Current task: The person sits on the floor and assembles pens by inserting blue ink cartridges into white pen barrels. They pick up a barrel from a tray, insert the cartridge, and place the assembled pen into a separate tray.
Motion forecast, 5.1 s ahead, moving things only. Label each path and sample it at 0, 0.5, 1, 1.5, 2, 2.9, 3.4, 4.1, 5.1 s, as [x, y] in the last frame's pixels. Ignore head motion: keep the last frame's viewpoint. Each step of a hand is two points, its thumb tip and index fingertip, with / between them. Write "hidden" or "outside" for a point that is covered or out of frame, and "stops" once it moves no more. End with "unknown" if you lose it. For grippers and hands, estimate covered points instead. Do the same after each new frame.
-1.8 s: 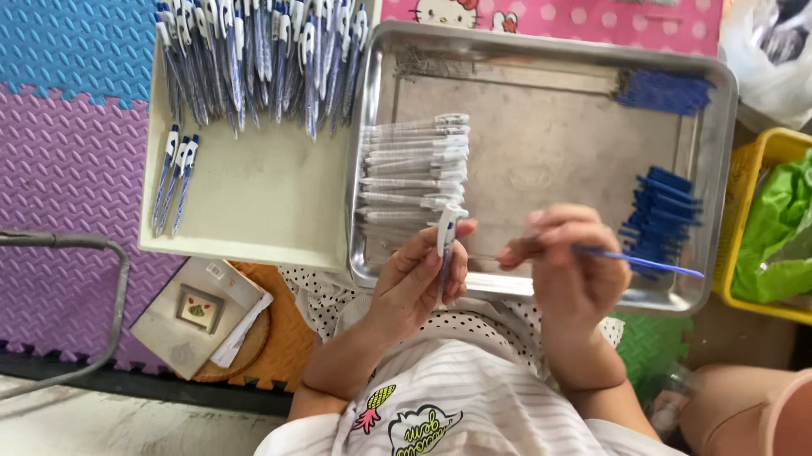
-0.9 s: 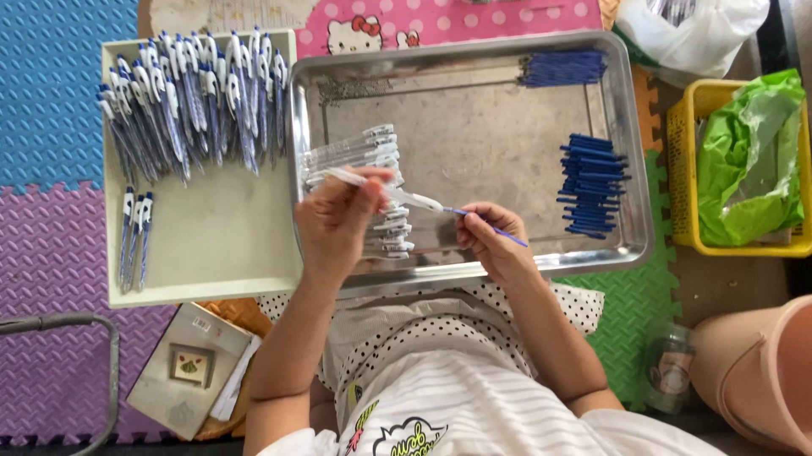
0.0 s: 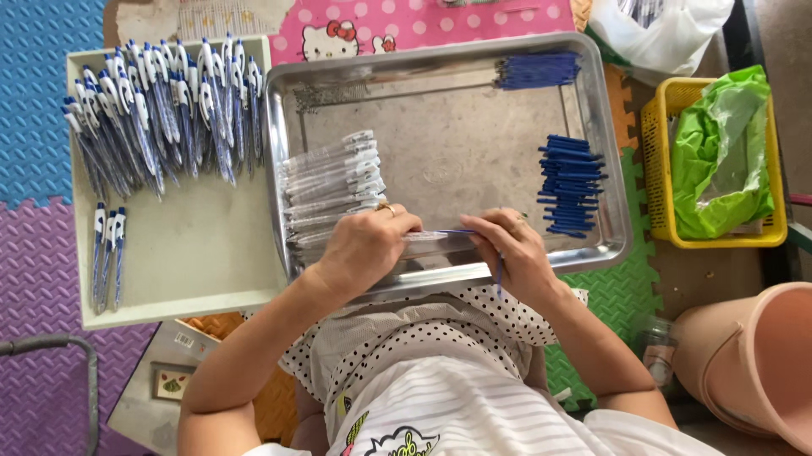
thin blue stick tool: [499, 269] [575, 108] [568, 88] [471, 158] [466, 159] [405, 239] [352, 176] [356, 199] [492, 281]
clear pen with white clip: [419, 236] [331, 93] [330, 106] [330, 118] [346, 87] hidden hidden hidden hidden
clear pen with white clip: [119, 255] [119, 255] [119, 255] [119, 255] [119, 255] [119, 255] [119, 255] [119, 255] [341, 287]
left hand: [409, 236]/[413, 233] [329, 105]/[326, 100] [290, 52]/[310, 51] [330, 146]/[326, 135] [337, 100]/[334, 90] [56, 285]/outside [360, 236]/[320, 191] [224, 231]/[190, 206] [350, 298]/[335, 257]
right hand: [474, 234]/[462, 218] [568, 77]/[561, 73] [568, 65]/[562, 47] [443, 134]/[437, 126] [438, 148]/[433, 140] [374, 223]/[364, 215] [325, 162]/[310, 140] [325, 184]/[313, 161] [437, 293]/[437, 287]

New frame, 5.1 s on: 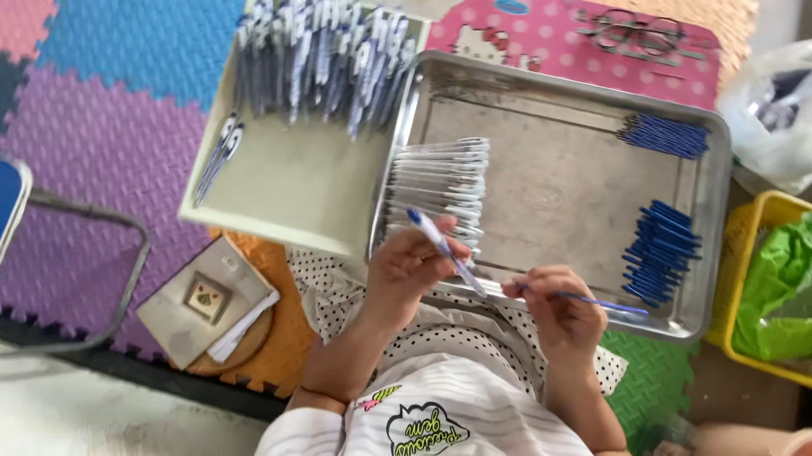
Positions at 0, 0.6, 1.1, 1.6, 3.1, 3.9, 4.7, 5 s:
thin blue stick tool: [586, 299] hidden hidden [802, 375] [648, 302] [728, 289] [696, 293] [690, 300]
clear pen with white clip: [445, 252] [450, 243] [473, 249] [487, 260] [496, 268] [513, 308] [473, 265] [491, 274]
dark blue pen plunger: hidden hidden hidden hidden hidden [624, 255] [681, 247] hidden
left hand: [454, 264]/[451, 223] [457, 259]/[456, 227] [482, 268]/[481, 233] [493, 280]/[490, 248] [501, 286]/[502, 266] [518, 318]/[528, 299] [476, 274]/[482, 256] [497, 283]/[501, 266]
right hand: [525, 292]/[526, 287] [708, 311]/[611, 293] [768, 338]/[654, 305] outside/[701, 341] [624, 281]/[598, 253] [671, 230]/[639, 226] [696, 251]/[695, 253] [683, 255]/[690, 250]

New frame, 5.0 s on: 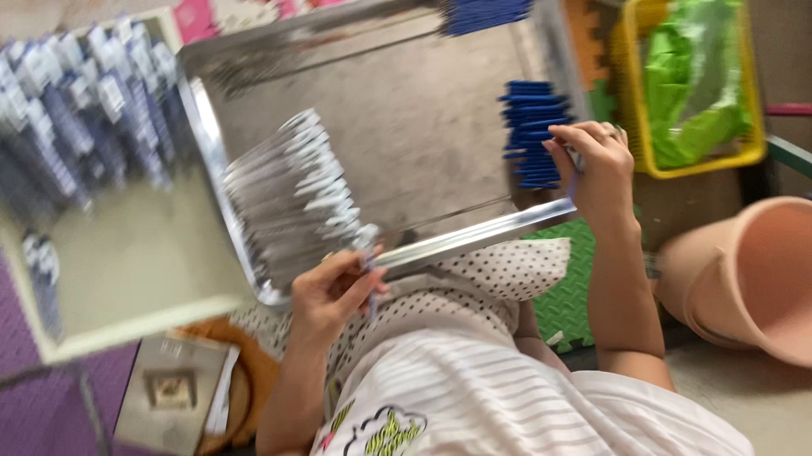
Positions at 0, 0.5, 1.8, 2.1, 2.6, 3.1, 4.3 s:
steel tray: [387, 133] [387, 133] [387, 133] [387, 133] [387, 133] [403, 143] [393, 144]
thin blue stick tool: [571, 184] [439, 216] [498, 205] [491, 213] [483, 202] hidden [340, 246]
clear pen with white clip: [370, 269] [342, 236] [405, 133] [401, 113] [393, 114] [243, 70] hidden
blue ink cartridge: hidden hidden [454, 182] [449, 187] [438, 160] hidden hidden
left hand: [381, 275]/[377, 255] [299, 297]/[326, 232] [414, 148]/[408, 131] [413, 141]/[404, 128] [394, 138]/[389, 132] [273, 59]/[270, 47] [28, 317]/outside
right hand: [547, 142]/[551, 134] [392, 202]/[382, 203] [465, 183]/[465, 178] [470, 187]/[463, 178] [461, 167]/[453, 147] [513, 48]/[509, 16] [307, 218]/[302, 215]

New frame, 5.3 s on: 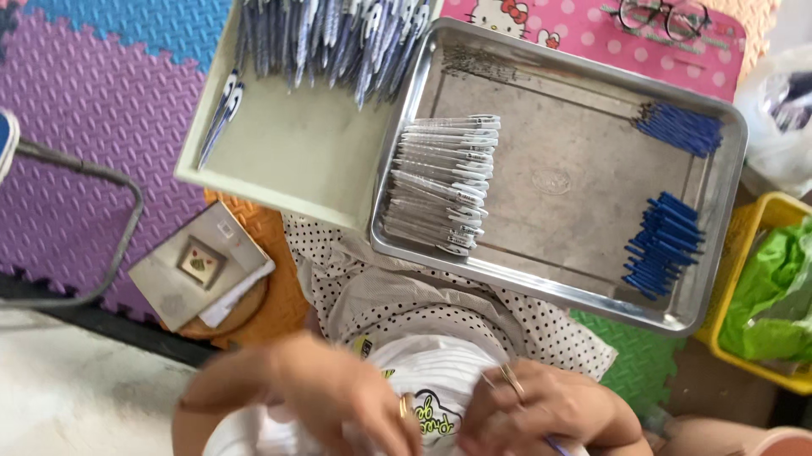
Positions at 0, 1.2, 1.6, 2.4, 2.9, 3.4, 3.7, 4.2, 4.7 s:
thin blue stick tool: [553, 445] hidden [591, 308] [585, 270] [576, 270] [586, 291] [560, 305] [551, 316] [543, 343]
clear pen with white clip: [225, 123] hidden hidden [238, 101] [313, 147] [423, 198] [481, 249] stops
left hand: [501, 248]/[514, 252] [579, 201]/[575, 197] [277, 63]/[287, 56] [237, 116]/[235, 98] [318, 141]/[299, 116] [426, 204]/[415, 166] [484, 268]/[479, 219] [484, 268]/[479, 229] [482, 258]/[474, 229]

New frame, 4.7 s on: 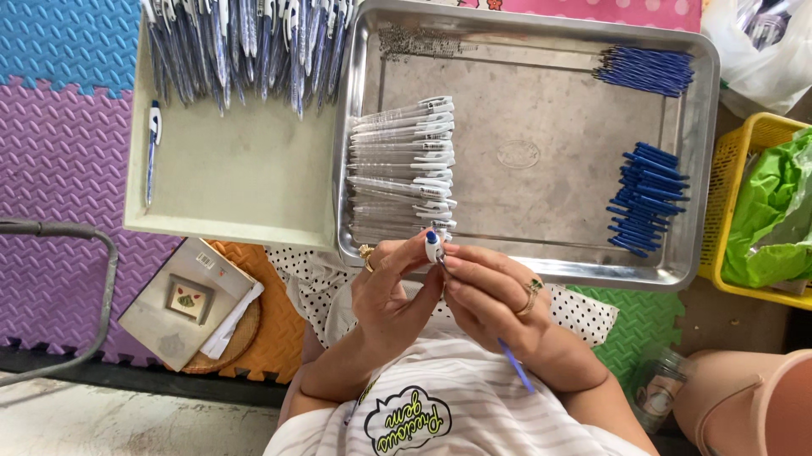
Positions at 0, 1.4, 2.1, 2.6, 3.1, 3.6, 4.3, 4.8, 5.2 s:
thin blue stick tool: [507, 355] hidden [537, 234] [526, 208] [556, 203] [618, 195] [588, 202] [693, 84] [674, 67]
clear pen with white clip: [436, 253] [459, 275] [470, 235] [442, 165] [425, 113] [405, 106] [447, 76] [416, 62] [369, 41]
blue ink cartridge: hidden hidden hidden [479, 177] [502, 164] [565, 144] [536, 170] hidden hidden
left hand: [443, 261]/[425, 235] [463, 289]/[472, 248] [476, 243]/[490, 207] [442, 170]/[443, 149] [410, 104]/[404, 84] [399, 56]/[402, 49] [460, 76]/[476, 64] [408, 20]/[395, 1] [355, 7]/[349, 0]
right hand: [439, 278]/[442, 287] [575, 238]/[565, 227] [493, 216]/[483, 205] [503, 183]/[488, 172] [531, 178]/[518, 171] [595, 164]/[591, 160] [563, 179]/[565, 176] [684, 68]/[684, 56] [657, 53]/[658, 34]

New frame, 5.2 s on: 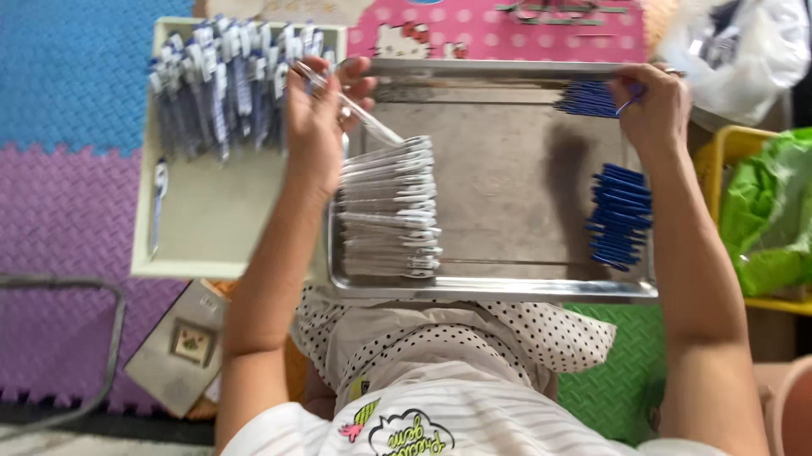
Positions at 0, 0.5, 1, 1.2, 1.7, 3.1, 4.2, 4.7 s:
thin blue stick tool: [629, 101] [434, 209] [438, 222] [467, 261] hidden [490, 379] [454, 266] [536, 227]
clear pen with white clip: [159, 205] [159, 205] [158, 196] [159, 195] [147, 205] [405, 308] [408, 292] [423, 309]
dark blue pen plunger: hidden hidden hidden hidden hidden [392, 282] [405, 276] [468, 234]
left hand: [334, 78]/[329, 73] [219, 205]/[177, 203] [171, 205]/[155, 194] [168, 196]/[152, 194] [161, 209]/[149, 199] [411, 321]/[409, 293] [422, 305]/[418, 281] [429, 316]/[435, 295]
right hand: [612, 90]/[610, 75] [405, 207]/[398, 198] [407, 219]/[398, 204] [437, 252]/[426, 239] [650, 269]/[624, 259] [415, 329]/[424, 344] [408, 284]/[409, 261] [487, 208]/[472, 206]

